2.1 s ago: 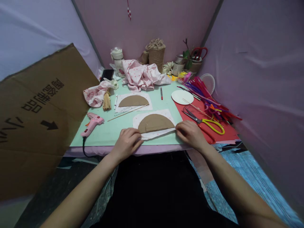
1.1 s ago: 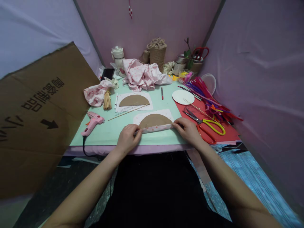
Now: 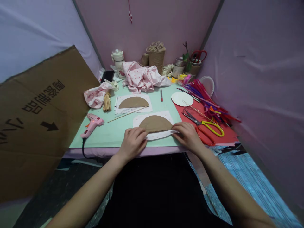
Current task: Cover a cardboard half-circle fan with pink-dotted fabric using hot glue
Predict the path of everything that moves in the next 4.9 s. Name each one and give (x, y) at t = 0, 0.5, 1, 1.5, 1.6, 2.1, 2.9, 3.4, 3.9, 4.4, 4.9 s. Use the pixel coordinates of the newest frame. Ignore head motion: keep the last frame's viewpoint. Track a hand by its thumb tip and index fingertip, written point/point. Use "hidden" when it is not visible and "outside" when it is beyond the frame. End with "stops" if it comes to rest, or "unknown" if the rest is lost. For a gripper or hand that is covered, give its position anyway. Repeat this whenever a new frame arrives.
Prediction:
brown cardboard half-circle: (156, 124) (154, 123) (155, 124) (153, 124) (154, 124) (152, 125) (152, 125) (152, 125) (151, 124) (146, 124) (144, 125)
pink-dotted fabric piece: (155, 125) (153, 124) (154, 125) (152, 126) (153, 126) (151, 126) (151, 126) (151, 126) (151, 126) (145, 126) (143, 126)
thin wooden skewer: (198, 111) (198, 111) (197, 111) (198, 116) (198, 118) (186, 126) (184, 128) (182, 128) (182, 128) (178, 128) (177, 127)
left hand: (145, 137)/(147, 134) (147, 136)/(152, 132) (145, 136)/(151, 132) (148, 141)/(151, 133) (155, 142)/(156, 132) (160, 133)/(163, 131) (163, 134)/(163, 133) (163, 133)/(161, 133) (162, 131)/(160, 133) (153, 132)/(158, 130) (152, 133)/(156, 131)
right hand: (173, 132)/(171, 130) (168, 133)/(163, 130) (197, 109)/(195, 111) (192, 110)/(190, 113) (187, 114)/(185, 115) (188, 125)/(187, 129) (186, 127)/(184, 129) (180, 128)/(174, 127) (177, 130)/(171, 129) (173, 129)/(168, 129) (170, 130)/(166, 129)

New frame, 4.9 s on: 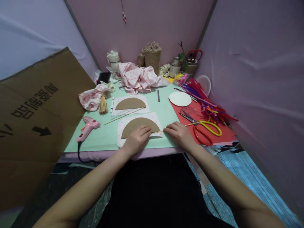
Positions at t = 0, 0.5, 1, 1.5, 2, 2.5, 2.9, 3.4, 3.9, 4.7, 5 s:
left hand: (149, 135)/(153, 133) (150, 134)/(153, 133) (150, 134)/(153, 133) (151, 132)/(150, 134) (152, 128)/(149, 130) (150, 127)/(151, 128) (155, 127)/(155, 128) (156, 127)/(156, 129) (156, 129)/(158, 130) stops
right hand: (167, 131)/(163, 130) (166, 130)/(162, 130) (165, 133)/(161, 129) (157, 132)/(157, 132) (156, 128)/(158, 130) (157, 127)/(158, 129) (165, 128)/(164, 129) stops

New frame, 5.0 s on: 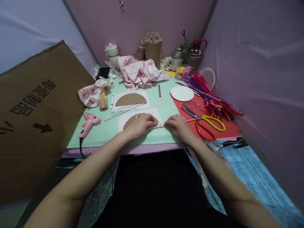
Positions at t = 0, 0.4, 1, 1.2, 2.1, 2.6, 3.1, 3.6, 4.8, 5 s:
right hand: (165, 124)/(163, 126) (166, 124)/(164, 124) (159, 128)/(155, 128) (160, 127)/(155, 127) (168, 125)/(165, 123) (168, 123)/(166, 126) (169, 123)/(165, 126) (168, 124)/(166, 126) (158, 125)/(156, 128) (161, 126)/(158, 125)

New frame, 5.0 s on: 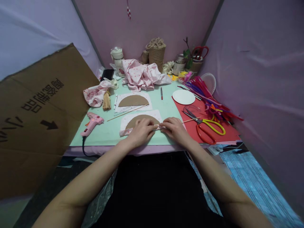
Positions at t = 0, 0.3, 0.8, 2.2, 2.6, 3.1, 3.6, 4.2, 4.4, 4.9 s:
thin wooden skewer: (176, 124) (176, 125) (176, 126) (176, 126) (185, 119) stops
left hand: (155, 130)/(158, 128) (154, 130)/(158, 129) (154, 130)/(158, 129) (146, 134)/(148, 136) (145, 135)/(147, 136) (134, 137)/(137, 135) (133, 132)/(135, 134) (133, 128)/(133, 127) (132, 128)/(132, 124) (138, 135)/(140, 130)
right hand: (163, 128)/(160, 126) (175, 124)/(173, 125) (175, 124)/(173, 127) (177, 123)/(175, 126) (181, 117)/(180, 119) (155, 135)/(152, 129) (153, 128)/(154, 130) (155, 126)/(155, 128) (154, 125)/(153, 124) (152, 131)/(147, 129)

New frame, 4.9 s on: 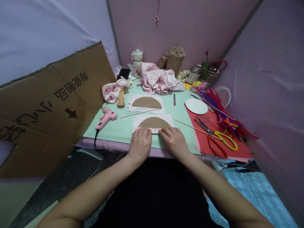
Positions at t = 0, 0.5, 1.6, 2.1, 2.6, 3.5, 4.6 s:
pink hot glue gun: (108, 116) (108, 116) (138, 128) (180, 135) (165, 138) (167, 139) (163, 135)
left hand: (149, 136)/(151, 131) (151, 140)/(152, 132) (129, 140)/(128, 141) (139, 125)/(142, 123) (141, 126)/(148, 125) stops
right hand: (163, 134)/(158, 132) (157, 126)/(151, 124) (142, 149)/(140, 139) (174, 138)/(168, 139) (158, 139)/(156, 148) (161, 139)/(161, 150) (157, 137)/(158, 148)

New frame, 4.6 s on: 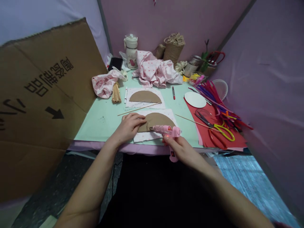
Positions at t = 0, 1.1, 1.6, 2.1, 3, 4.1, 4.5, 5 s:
pink hot glue gun: (168, 132) (169, 128) (168, 127) (167, 126) (174, 128) (184, 128) (186, 129) (172, 126)

